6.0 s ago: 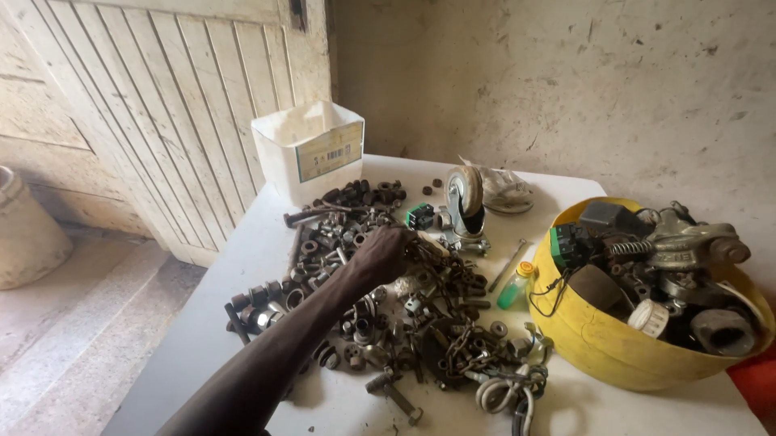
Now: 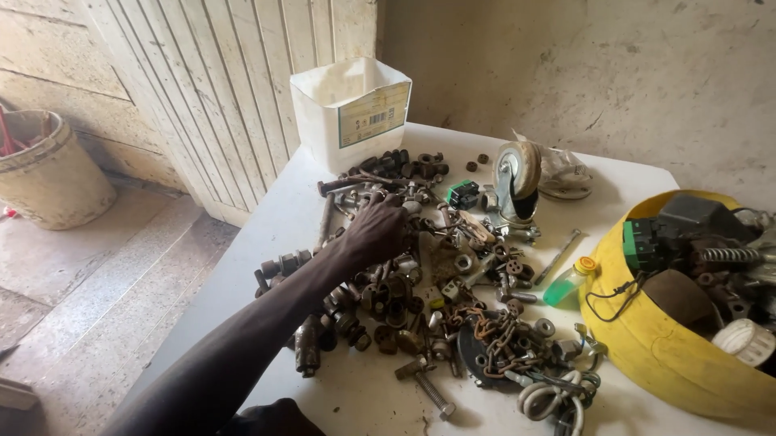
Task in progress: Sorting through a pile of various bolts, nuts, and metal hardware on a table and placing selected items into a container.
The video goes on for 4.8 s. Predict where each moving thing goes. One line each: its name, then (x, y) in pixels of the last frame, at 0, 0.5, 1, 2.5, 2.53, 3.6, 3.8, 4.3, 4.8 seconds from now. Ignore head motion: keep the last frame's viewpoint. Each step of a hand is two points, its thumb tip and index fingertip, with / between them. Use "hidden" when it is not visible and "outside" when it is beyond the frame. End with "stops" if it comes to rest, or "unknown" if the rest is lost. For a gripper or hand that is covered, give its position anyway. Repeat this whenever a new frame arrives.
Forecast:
short silver bolt: hidden hidden hidden hidden hidden (363, 200) (365, 192) (378, 192) (320, 184)
left hand: (406, 242)/(402, 230) (319, 177)/(323, 177) (258, 186)/(275, 208) (267, 176)/(282, 202) (268, 177)/(283, 202) (265, 180)/(275, 201) (268, 180)/(277, 202) (267, 179)/(279, 202) (291, 176)/(305, 195)

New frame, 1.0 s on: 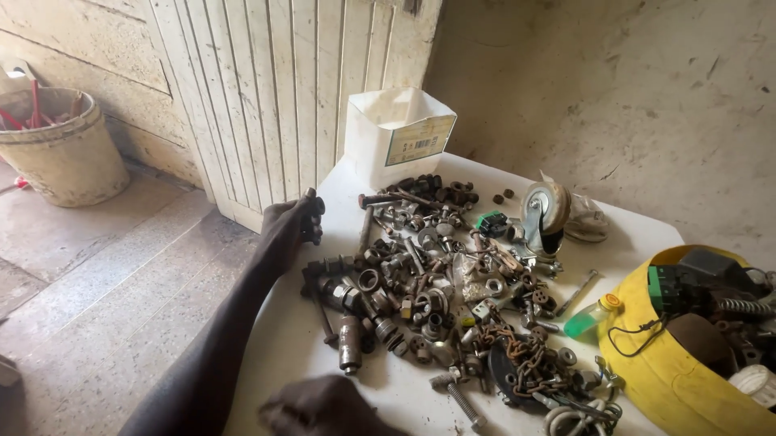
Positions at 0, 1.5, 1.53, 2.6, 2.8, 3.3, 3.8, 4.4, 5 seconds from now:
short silver bolt: hidden hidden hidden (399, 216) (407, 209) (425, 211) (373, 196) (384, 207) (381, 213)
handful of dark nuts: (313, 218) (319, 212) (319, 212) (318, 214) (318, 213) (318, 212) (328, 224) hidden hidden
left hand: (314, 190)/(324, 212) (323, 183)/(331, 208) (323, 183)/(332, 208) (320, 186)/(325, 206) (322, 186)/(327, 208) (321, 185)/(328, 208) (349, 185)/(355, 204) (371, 201)/(376, 200) (371, 204)/(379, 200)
right hand: (279, 397)/(274, 395) (439, 216)/(440, 220) (437, 218)/(437, 219) (411, 202)/(410, 215) (416, 191)/(416, 212) (423, 177)/(413, 208) (384, 210)/(388, 201) (383, 207)/(389, 203) (378, 215)/(380, 214)

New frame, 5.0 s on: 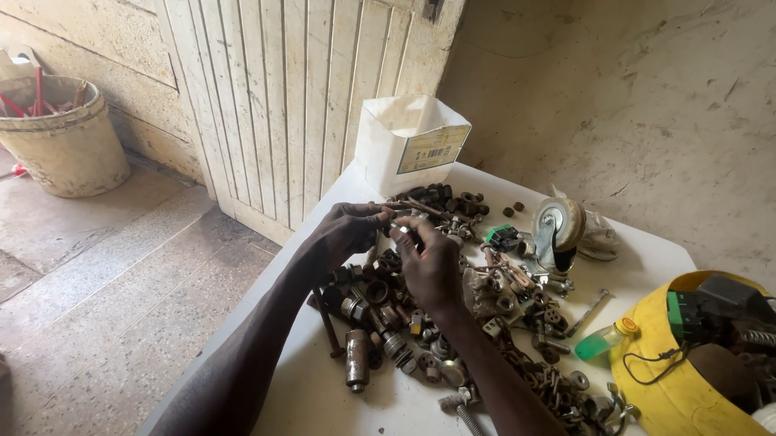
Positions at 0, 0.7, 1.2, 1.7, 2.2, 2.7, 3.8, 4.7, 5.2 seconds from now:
silver bolt with wide washer and nut: (435, 256) (435, 256) (435, 256) (435, 256) (435, 256) (439, 256) (412, 224) (421, 231) (419, 227)
left hand: (390, 217)/(397, 213) (392, 219)/(398, 221) (353, 198)/(355, 212) (365, 207)/(361, 226) (370, 210)/(361, 231) (370, 212)/(365, 220) (368, 219)/(364, 216) (416, 233)/(410, 226) (422, 223)/(417, 227)
right hand: (397, 228)/(397, 227) (407, 228)/(405, 233) (436, 175)/(431, 184) (400, 131)/(394, 127) (428, 117)/(421, 117) (442, 251)/(443, 254) (421, 240)/(418, 236) (438, 224)/(425, 222) (421, 214)/(423, 226)

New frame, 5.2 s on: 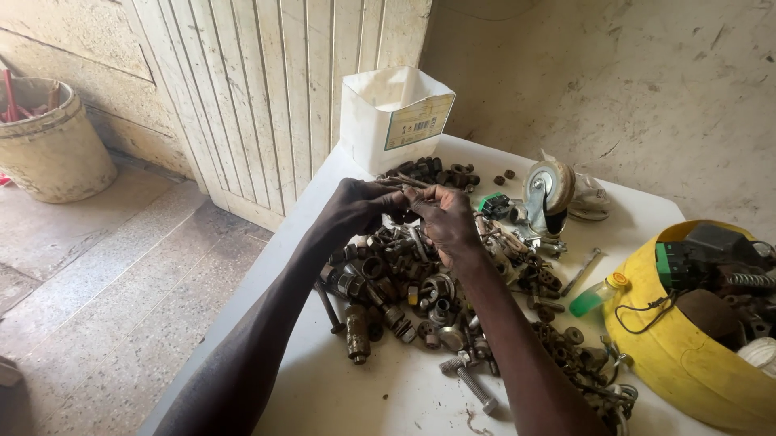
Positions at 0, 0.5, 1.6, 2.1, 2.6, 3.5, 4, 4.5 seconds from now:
left hand: (408, 195)/(404, 200) (390, 184)/(389, 207) (394, 184)/(397, 202) (390, 187)/(391, 207) (389, 189)/(391, 208) (388, 189)/(391, 204) (397, 195)/(398, 205) (402, 193)/(406, 202)
right hand: (408, 187)/(411, 199) (401, 186)/(412, 219) (388, 213)/(406, 205) (391, 216)/(402, 203) (397, 216)/(404, 202) (401, 223)/(408, 197) (407, 227)/(409, 216) (402, 212)/(409, 209)

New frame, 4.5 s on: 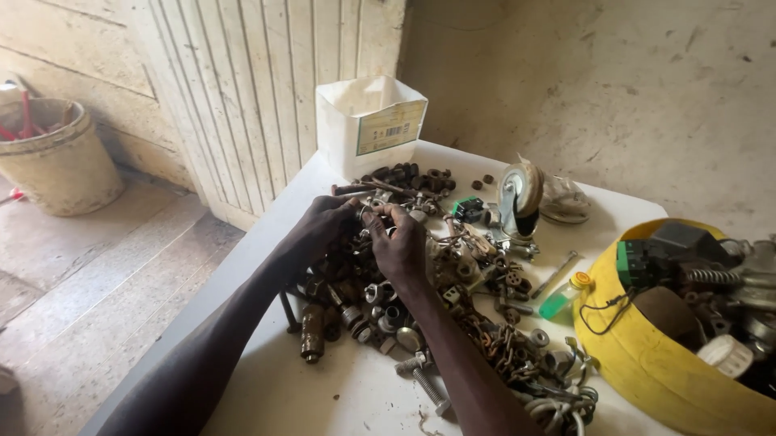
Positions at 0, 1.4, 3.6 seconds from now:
right hand: (364, 214)/(373, 211) (355, 215)/(372, 209) (614, 366)/(611, 372)

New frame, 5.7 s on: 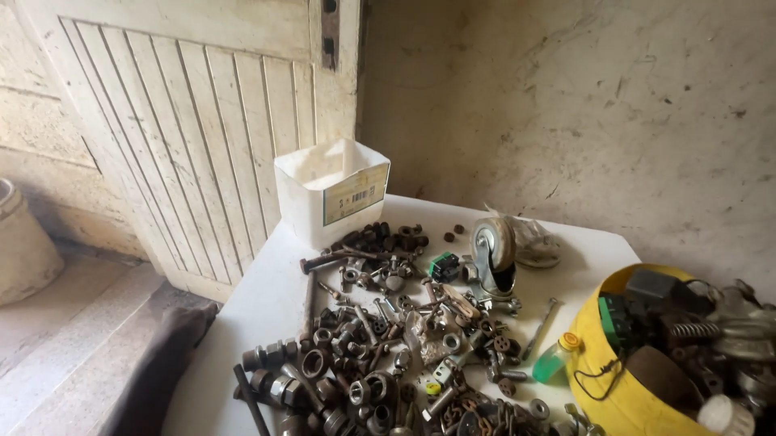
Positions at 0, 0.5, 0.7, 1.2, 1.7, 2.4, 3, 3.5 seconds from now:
silver bolt with wide washer and nut: hidden (201, 270) (252, 268) (338, 300) (345, 305) (351, 308) stops
left hand: (225, 289)/(230, 304) (189, 271)/(208, 269) (238, 268)/(252, 273) (328, 305)/(335, 301) (333, 305)/(338, 316) (342, 302)/(348, 307) (349, 294)/(359, 302) (345, 298)/(356, 302)

